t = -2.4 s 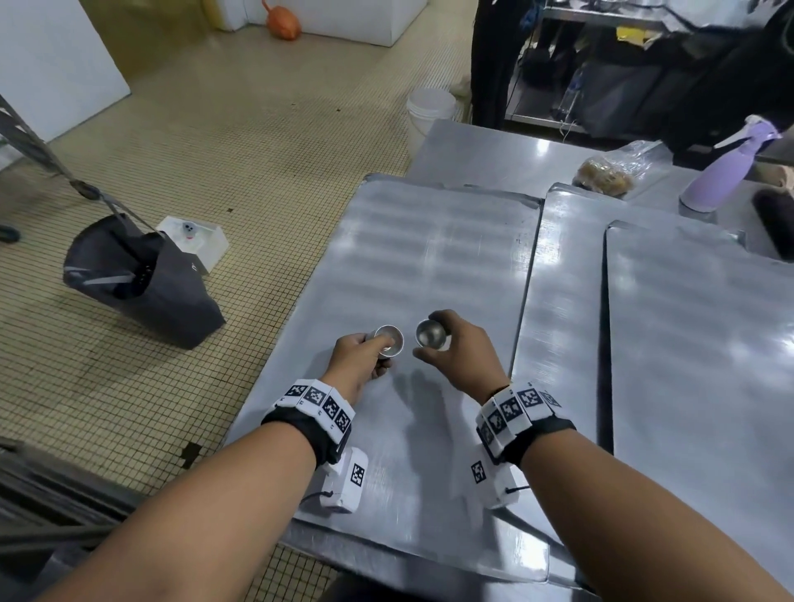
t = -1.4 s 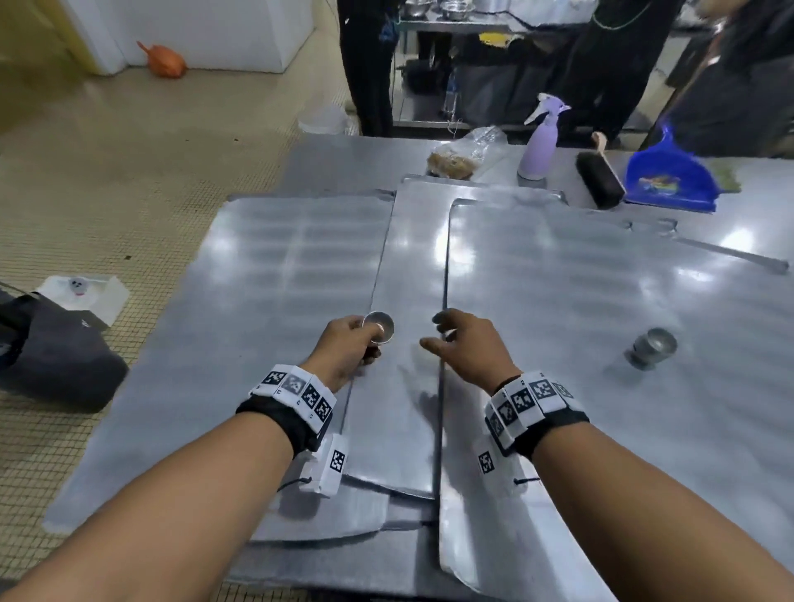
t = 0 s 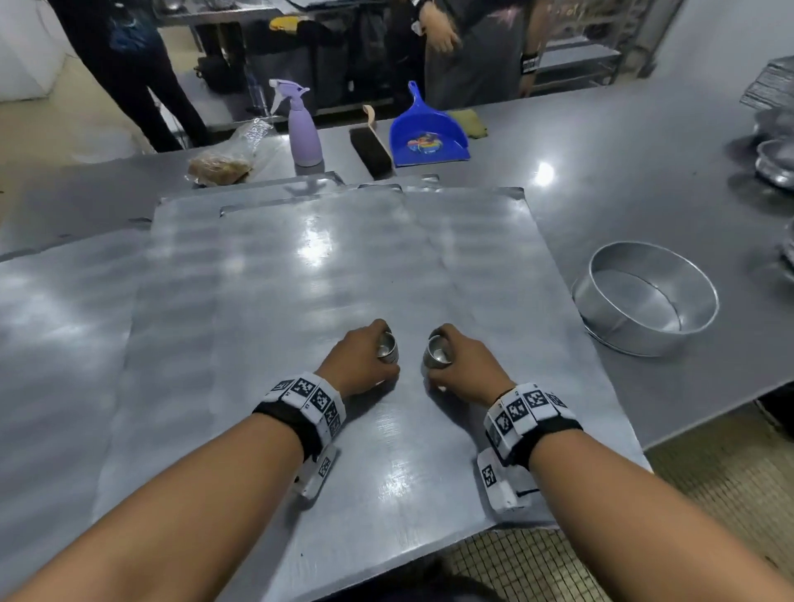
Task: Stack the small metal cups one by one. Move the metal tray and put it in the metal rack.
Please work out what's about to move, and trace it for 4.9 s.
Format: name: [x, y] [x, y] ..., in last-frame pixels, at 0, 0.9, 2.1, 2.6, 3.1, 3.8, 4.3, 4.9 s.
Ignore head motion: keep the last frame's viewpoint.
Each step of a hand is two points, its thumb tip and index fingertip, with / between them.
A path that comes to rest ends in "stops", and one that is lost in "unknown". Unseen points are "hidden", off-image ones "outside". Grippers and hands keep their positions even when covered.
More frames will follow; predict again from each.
stack of small metal cups: [387, 346] [636, 381] [693, 372] stops
small metal cup: [438, 350] [700, 391] [729, 367] stops
large flat metal tray: [347, 354] [347, 354] [347, 354] [347, 354] [347, 354] [347, 354] [361, 360] [406, 335]
left hand: [397, 368]/[390, 341] [651, 406]/[638, 374] [710, 398]/[682, 369] [669, 339]/[633, 309] [676, 338]/[638, 305] [356, 388]/[331, 376] [255, 378]/[223, 375] [307, 340]/[287, 330]
right hand: [429, 371]/[432, 344] [670, 409]/[677, 377] [723, 391]/[710, 353] [718, 326]/[712, 303] [724, 326]/[721, 311] [476, 352]/[480, 329] [454, 336]/[469, 313] [500, 321]/[520, 306]

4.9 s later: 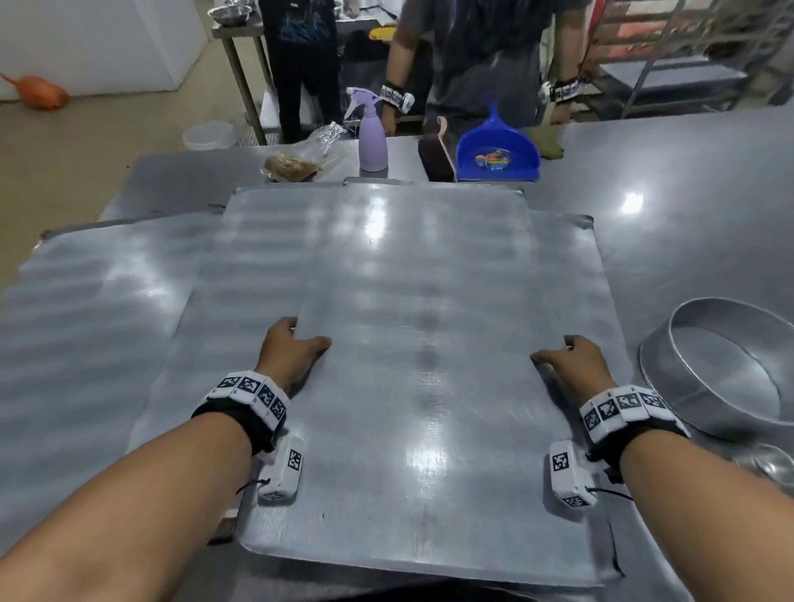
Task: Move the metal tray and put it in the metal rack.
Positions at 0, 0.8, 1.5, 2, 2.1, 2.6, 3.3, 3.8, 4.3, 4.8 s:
large flat metal tray: [432, 354] [486, 359] [494, 357] [494, 362] [491, 364] [502, 377] [530, 428] [538, 451] [556, 473] [563, 477]
left hand: [331, 341]/[315, 328] [397, 333]/[375, 321] [403, 340]/[385, 322] [398, 359]/[383, 341] [394, 367]/[382, 349] [376, 413]/[362, 390] [374, 507]/[350, 453] [370, 500]/[352, 478] [414, 495]/[382, 458] [396, 479]/[374, 462]
right hand: [535, 358]/[562, 346] [587, 375]/[611, 365] [599, 377]/[612, 367] [600, 403]/[618, 397] [606, 415]/[624, 411] [613, 457]/[638, 431] [668, 550]/[682, 502] [686, 532]/[704, 540] [717, 507]/[701, 521] [714, 501]/[733, 535]

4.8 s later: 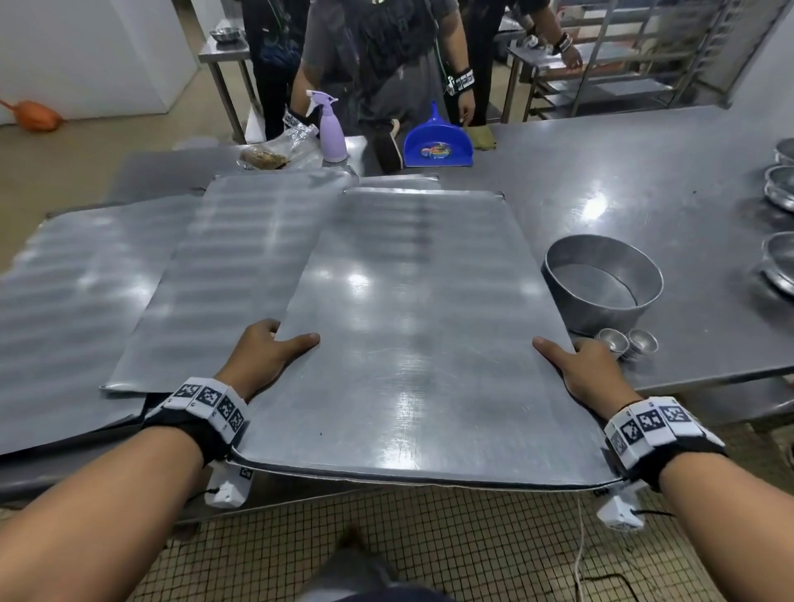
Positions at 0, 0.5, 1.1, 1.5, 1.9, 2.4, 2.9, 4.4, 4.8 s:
large flat metal tray: [426, 317] [291, 232] [35, 284] outside outside hidden hidden hidden hidden
left hand: [318, 336]/[306, 334] [187, 279]/[168, 280] outside outside unknown
right hand: [538, 339]/[550, 360] [411, 240]/[431, 255] [193, 225]/[238, 230] [86, 315]/[147, 307] outside outside outside unknown

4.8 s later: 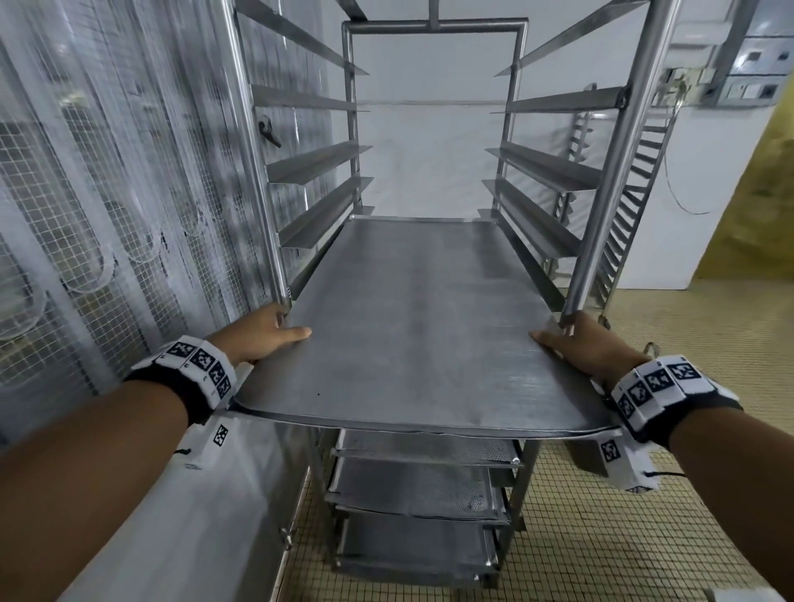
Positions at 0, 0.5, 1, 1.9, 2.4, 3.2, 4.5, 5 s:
large flat metal tray: [422, 308] [433, 312] [432, 288] [416, 244] [415, 248] hidden hidden hidden
left hand: [316, 330]/[300, 325] [394, 439]/[399, 384] [390, 374]/[391, 368] [399, 305]/[402, 301] [445, 395]/[443, 380] outside outside unknown
right hand: [529, 330]/[555, 342] [454, 451]/[459, 398] [456, 374]/[453, 367] [449, 302]/[448, 298] [492, 400]/[500, 388] unknown

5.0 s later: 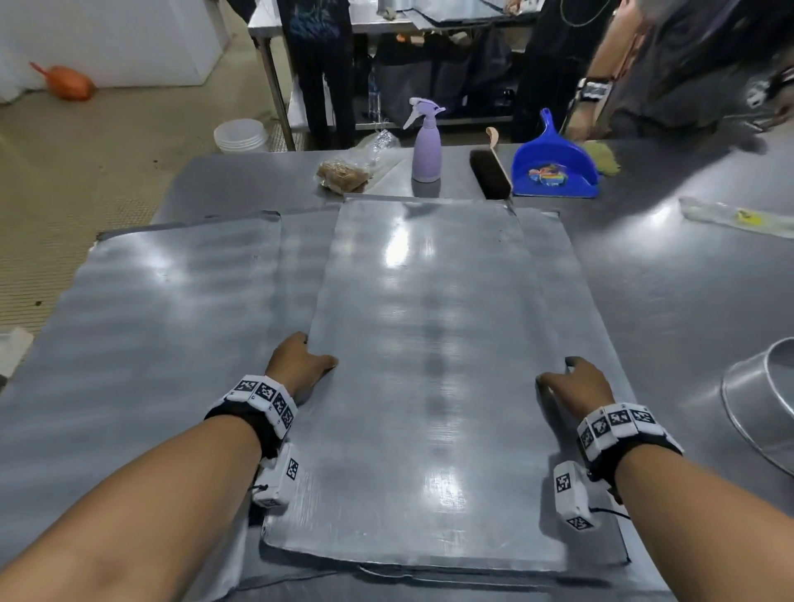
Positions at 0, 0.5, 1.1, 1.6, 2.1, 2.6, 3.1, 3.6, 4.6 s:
large flat metal tray: [434, 366] [512, 372] [533, 365] [550, 367] [547, 367] [549, 366] [546, 384] [565, 488] outside
left hand: [334, 359]/[321, 351] [397, 372]/[384, 358] [414, 373]/[398, 352] [428, 383]/[419, 354] [435, 383]/[416, 356] [422, 386]/[417, 371] [424, 433]/[414, 402] [414, 534]/[401, 492] outside
right hand: [540, 381]/[563, 364] [602, 396]/[609, 386] [623, 384]/[636, 375] [643, 384]/[647, 362] [633, 383]/[637, 364] [649, 391]/[654, 391] [664, 451]/[679, 439] [692, 551]/[704, 538] outside

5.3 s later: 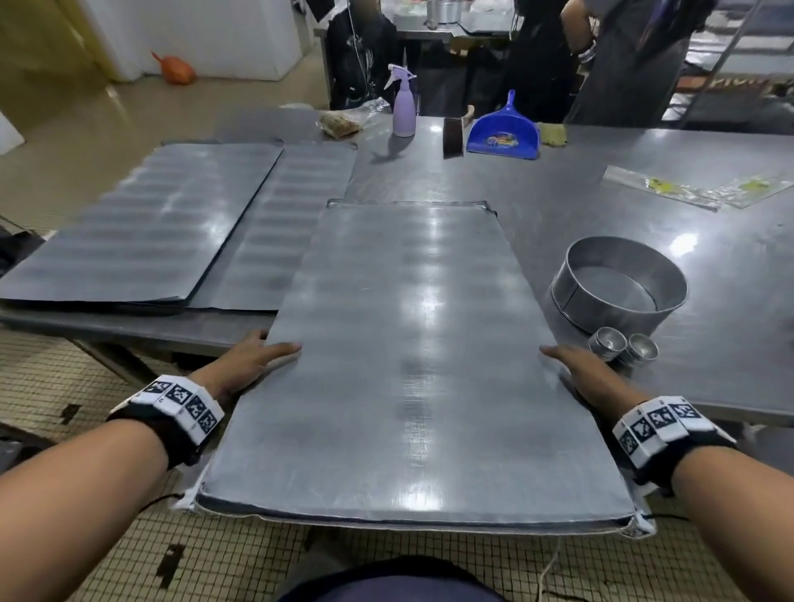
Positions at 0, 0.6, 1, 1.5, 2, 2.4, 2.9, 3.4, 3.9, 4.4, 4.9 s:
large flat metal tray: [416, 341] [377, 273] [260, 212] [42, 216] outside outside outside outside outside outside outside
left hand: [302, 345]/[288, 340] [273, 263]/[253, 282] [134, 212]/[114, 225] outside outside outside outside outside outside outside outside
right hand: [539, 351]/[538, 360] [489, 266]/[509, 290] [370, 195]/[402, 218] [179, 159]/[229, 176] outside/[72, 258] outside outside outside outside outside outside

